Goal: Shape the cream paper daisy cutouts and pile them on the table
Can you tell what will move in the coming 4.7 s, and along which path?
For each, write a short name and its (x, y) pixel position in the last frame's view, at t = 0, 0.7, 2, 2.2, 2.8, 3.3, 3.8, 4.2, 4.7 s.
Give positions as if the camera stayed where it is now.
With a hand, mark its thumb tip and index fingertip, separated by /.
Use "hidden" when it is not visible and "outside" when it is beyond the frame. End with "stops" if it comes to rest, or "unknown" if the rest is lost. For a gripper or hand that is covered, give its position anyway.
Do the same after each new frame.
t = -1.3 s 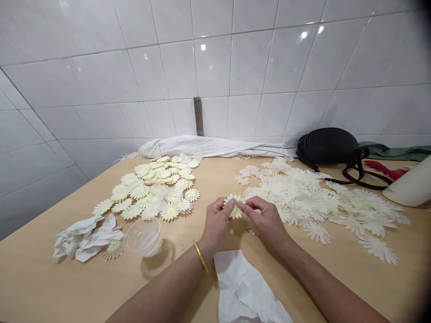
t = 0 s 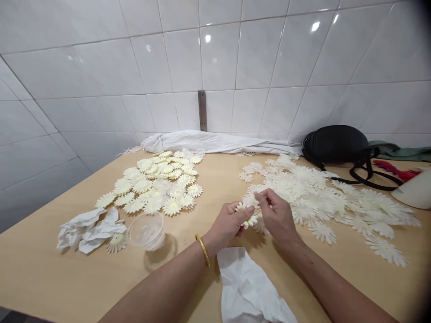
small stack of cream daisy cutouts: (247, 215) (242, 212) (236, 209) (236, 210) (239, 209) (236, 206) (242, 213) (240, 208) (238, 210)
left hand: (256, 205)/(248, 218) (248, 198)/(239, 216) (246, 205)/(241, 213) (244, 199)/(239, 213) (249, 203)/(246, 213) (245, 201)/(239, 210) (242, 193)/(240, 217) (251, 207)/(249, 208) (241, 194)/(244, 210)
right hand: (258, 193)/(261, 203) (251, 197)/(244, 198) (261, 184)/(257, 176) (241, 190)/(235, 196) (241, 193)/(245, 203) (260, 191)/(255, 189) (244, 201)/(245, 208) (249, 197)/(251, 204) (264, 186)/(266, 192)

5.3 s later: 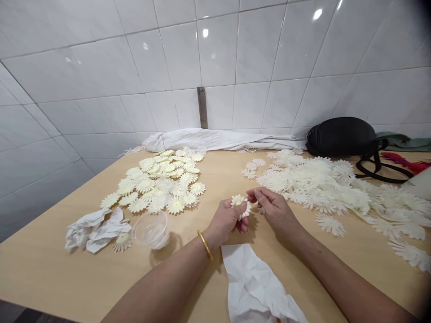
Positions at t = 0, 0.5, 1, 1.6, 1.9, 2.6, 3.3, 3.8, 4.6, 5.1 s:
small stack of cream daisy cutouts: (240, 206) (245, 211) (245, 206) (241, 207) (242, 205) (260, 187) (261, 187) (261, 188) (245, 205) (250, 197)
thin white daisy cutout: hidden hidden hidden hidden hidden (241, 204) (243, 208) (240, 207) (238, 219) (240, 184)
left hand: (253, 201)/(247, 210) (245, 191)/(247, 214) (251, 198)/(257, 210) (250, 198)/(249, 212) (249, 195)/(246, 215) (251, 200)/(247, 204) (250, 210)/(248, 200) (250, 206)/(242, 205) (239, 189)/(239, 213) (246, 194)/(246, 191)
right hand: (255, 192)/(248, 196) (247, 200)/(242, 204) (252, 196)/(247, 204) (268, 187)/(262, 186) (247, 201)/(242, 197) (264, 187)/(268, 187) (265, 187)/(268, 187) (265, 187)/(268, 188) (251, 201)/(253, 202) (254, 194)/(253, 196)

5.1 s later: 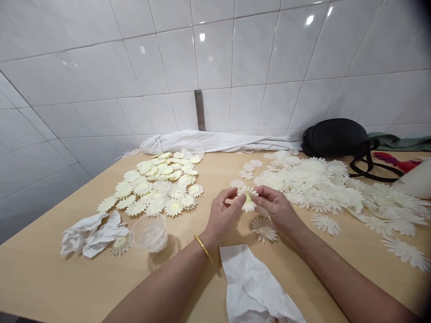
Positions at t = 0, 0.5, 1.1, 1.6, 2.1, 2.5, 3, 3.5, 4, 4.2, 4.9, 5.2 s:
small stack of cream daisy cutouts: (247, 198) (230, 203) (238, 206) (242, 210) (236, 209) (238, 210) (238, 207) (259, 189) (238, 198) (222, 191) (238, 205) (241, 210)
thin white daisy cutout: hidden hidden hidden hidden hidden hidden hidden (238, 207) (236, 187) stops
left hand: (243, 195)/(243, 192) (231, 192)/(235, 196) (247, 198)/(240, 212) (239, 193)/(238, 220) (245, 199)/(244, 209) (243, 197)/(245, 206) (247, 198)/(238, 212) (228, 187)/(248, 208) (244, 200)/(250, 199) (228, 189)/(232, 196) (245, 197)/(240, 213) (247, 199)/(243, 217)
right hand: (251, 195)/(250, 197) (255, 196)/(249, 189) (253, 191)/(241, 193) (250, 194)/(251, 203) (263, 189)/(261, 194) (250, 196)/(245, 202) (244, 198)/(238, 198) (259, 187)/(263, 192) (247, 195)/(244, 200) (239, 211)/(229, 207) (246, 198)/(240, 199) (245, 198)/(245, 204)

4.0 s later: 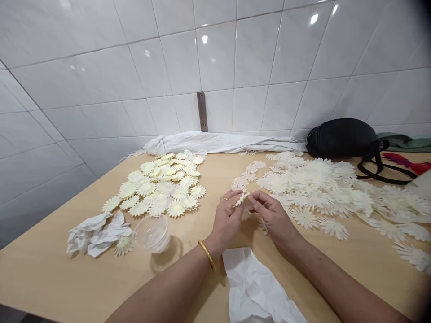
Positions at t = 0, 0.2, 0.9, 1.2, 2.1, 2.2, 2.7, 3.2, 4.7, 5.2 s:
small stack of cream daisy cutouts: (241, 199) (225, 191) (241, 207) (244, 211) (245, 210) (244, 211) (241, 214) (234, 206) (232, 203) (239, 206)
thin white daisy cutout: hidden hidden hidden hidden hidden (252, 215) (253, 217) (247, 212) (245, 211) (245, 207)
left hand: (247, 201)/(253, 200) (231, 190)/(235, 197) (248, 198)/(243, 214) (250, 200)/(245, 219) (254, 205)/(252, 203) (253, 203)/(252, 205) (255, 208)/(248, 203) (248, 202)/(242, 205) (245, 200)/(241, 201) (250, 202)/(247, 204)
right hand: (250, 196)/(247, 201) (241, 213)/(232, 208) (249, 199)/(242, 200) (248, 199)/(248, 206) (250, 195)/(257, 212) (248, 197)/(255, 213) (249, 197)/(255, 212) (263, 186)/(264, 204) (246, 203)/(250, 207) (248, 199)/(251, 211)

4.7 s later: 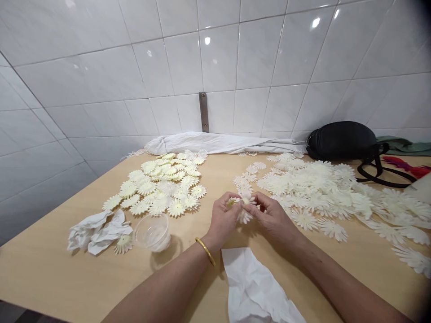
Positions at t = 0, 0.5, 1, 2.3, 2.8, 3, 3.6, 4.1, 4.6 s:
small stack of cream daisy cutouts: (232, 203) (239, 206) (238, 209) (239, 205) (236, 203) (239, 205) (239, 206) (241, 212) (238, 205)
thin white daisy cutout: (245, 212) (245, 207) (249, 206) (254, 207) (257, 206) hidden hidden hidden hidden
left hand: (246, 200)/(241, 202) (250, 202)/(248, 205) (252, 204)/(247, 209) (252, 204)/(245, 207) (245, 200)/(239, 205) (249, 203)/(244, 207) (247, 202)/(241, 207) (248, 200)/(247, 211) (247, 199)/(246, 206)
right hand: (247, 204)/(250, 208) (248, 200)/(251, 212) (252, 197)/(258, 209) (256, 195)/(265, 206) (269, 191)/(264, 186) (252, 200)/(250, 205) (265, 189)/(275, 201) (261, 190)/(268, 202) (264, 187)/(270, 200)

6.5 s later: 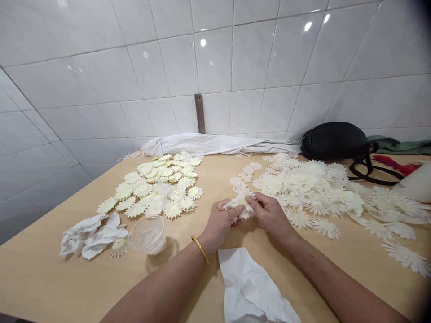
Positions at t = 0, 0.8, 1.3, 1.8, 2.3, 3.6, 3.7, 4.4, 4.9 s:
small stack of cream daisy cutouts: (237, 208) (235, 208) (235, 213) (228, 208) (230, 209) (233, 209) (233, 207) (233, 211) (236, 210)
left hand: (247, 204)/(241, 211) (246, 206)/(240, 211) (240, 196)/(243, 204) (241, 202)/(234, 210) (239, 198)/(233, 207) (244, 201)/(238, 212) (241, 196)/(238, 212) (247, 206)/(242, 208) (246, 205)/(241, 212)
right hand: (248, 197)/(253, 209) (248, 199)/(243, 198) (253, 192)/(264, 207) (256, 190)/(270, 206) (250, 197)/(246, 196) (235, 207)/(232, 205) (238, 208)/(238, 210) (244, 201)/(248, 207) (257, 189)/(255, 192)

